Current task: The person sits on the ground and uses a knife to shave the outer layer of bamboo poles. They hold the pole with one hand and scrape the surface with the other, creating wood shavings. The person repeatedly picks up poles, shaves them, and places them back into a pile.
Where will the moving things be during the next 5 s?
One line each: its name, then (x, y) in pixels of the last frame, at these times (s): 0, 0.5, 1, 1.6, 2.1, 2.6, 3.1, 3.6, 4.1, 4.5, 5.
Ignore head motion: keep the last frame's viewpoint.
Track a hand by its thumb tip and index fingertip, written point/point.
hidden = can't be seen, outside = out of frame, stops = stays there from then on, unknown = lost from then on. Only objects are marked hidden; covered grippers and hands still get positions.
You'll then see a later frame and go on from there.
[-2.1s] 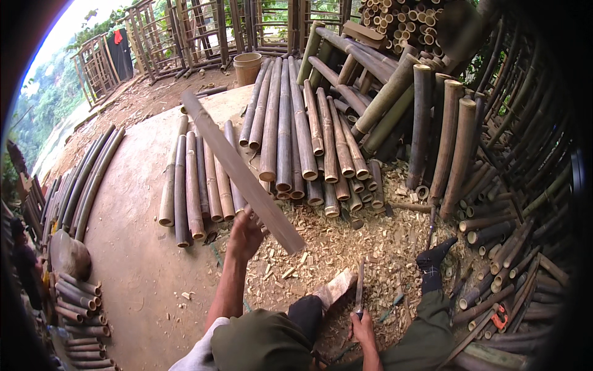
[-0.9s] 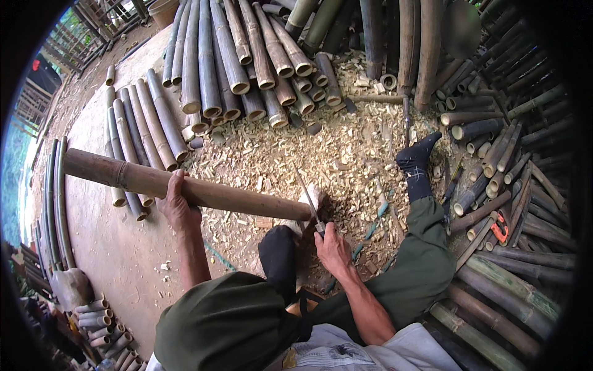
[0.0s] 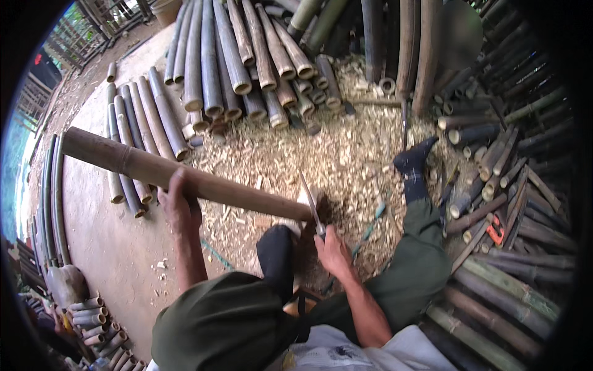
brown bamboo pole: (190, 181) (185, 183) (184, 181) (184, 189) (184, 186) (188, 190) (187, 187) (186, 186) (186, 198) (182, 190) (186, 190)
long knife with dark handle: (312, 207) (305, 201) (304, 196) (322, 190) (317, 218) (317, 215) (309, 206) (311, 208) (308, 204) (312, 207) (313, 207)
left hand: (180, 171)/(173, 165) (181, 172)/(177, 166) (184, 169)/(177, 160) (176, 167)/(162, 168) (183, 170)/(172, 165) (179, 179)/(167, 168) (177, 168)/(166, 165) (179, 174)/(165, 163) (167, 175)/(161, 173) (172, 169)/(166, 164) (171, 179)/(164, 172)

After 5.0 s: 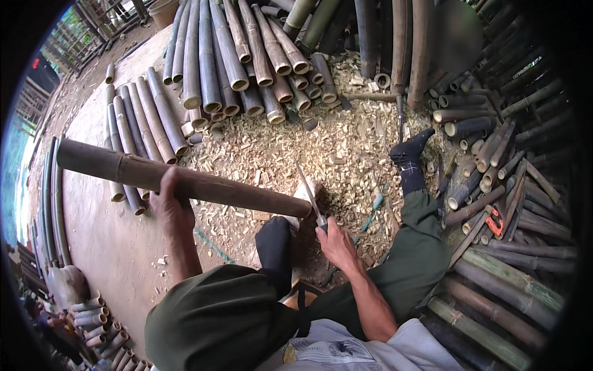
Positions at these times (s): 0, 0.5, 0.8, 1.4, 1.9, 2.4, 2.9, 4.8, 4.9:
brown bamboo pole: (187, 183) (185, 186) (190, 187) (183, 194) (189, 167) (99, 152) (176, 136) (191, 182) (190, 182)
long knife with dark handle: (312, 199) (311, 195) (321, 206) (314, 206) (318, 208) (325, 202) (328, 205) (313, 188) (313, 179)
left hand: (172, 171)/(165, 166) (175, 174)/(165, 168) (181, 178)/(169, 165) (180, 196)/(167, 168) (218, 189)/(195, 147) (115, 167)/(114, 146) (151, 143)/(152, 126) (176, 161)/(172, 160) (176, 161)/(172, 161)

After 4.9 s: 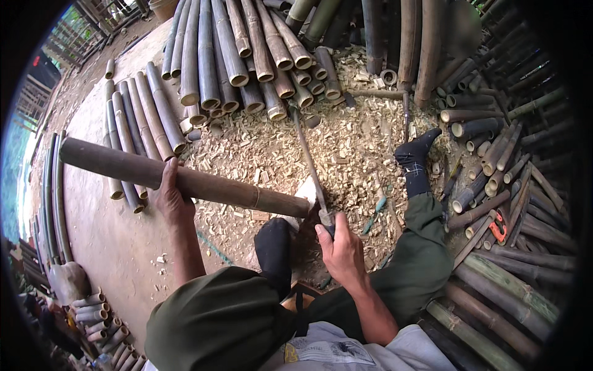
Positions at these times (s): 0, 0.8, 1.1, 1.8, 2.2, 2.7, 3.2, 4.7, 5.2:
long knife with dark handle: (315, 181) (313, 193) (317, 205) (309, 184) (307, 187) (310, 182) (323, 193) (316, 201) (311, 195)
left hand: (172, 161)/(168, 160) (180, 171)/(166, 158) (179, 172)/(167, 156) (171, 171)/(162, 163) (172, 172)/(164, 159) (174, 158)/(165, 159) (176, 157)/(171, 155) (174, 164)/(163, 153) (159, 171)/(155, 167)

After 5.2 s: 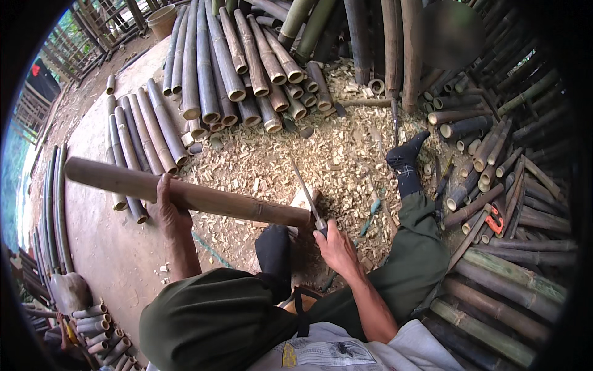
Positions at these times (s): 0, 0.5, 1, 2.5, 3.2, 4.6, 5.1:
brown bamboo pole: (189, 196) (185, 194) (184, 193) (185, 170) (169, 197) (182, 156) (176, 140)
long knife with dark handle: (309, 199) (312, 193) (311, 185) (311, 211) (313, 213) (320, 215) (331, 207)
left hand: (166, 176)/(162, 174) (170, 180)/(163, 170) (178, 189)/(163, 171) (170, 146)/(152, 121) (163, 199)/(138, 170) (230, 187)/(210, 149) (222, 178)/(211, 175)
right hand: (317, 232)/(329, 230) (318, 227)/(330, 225) (316, 225)/(327, 222) (305, 227)/(317, 216) (317, 240)/(324, 241) (321, 238)/(329, 235) (333, 237)/(337, 235)

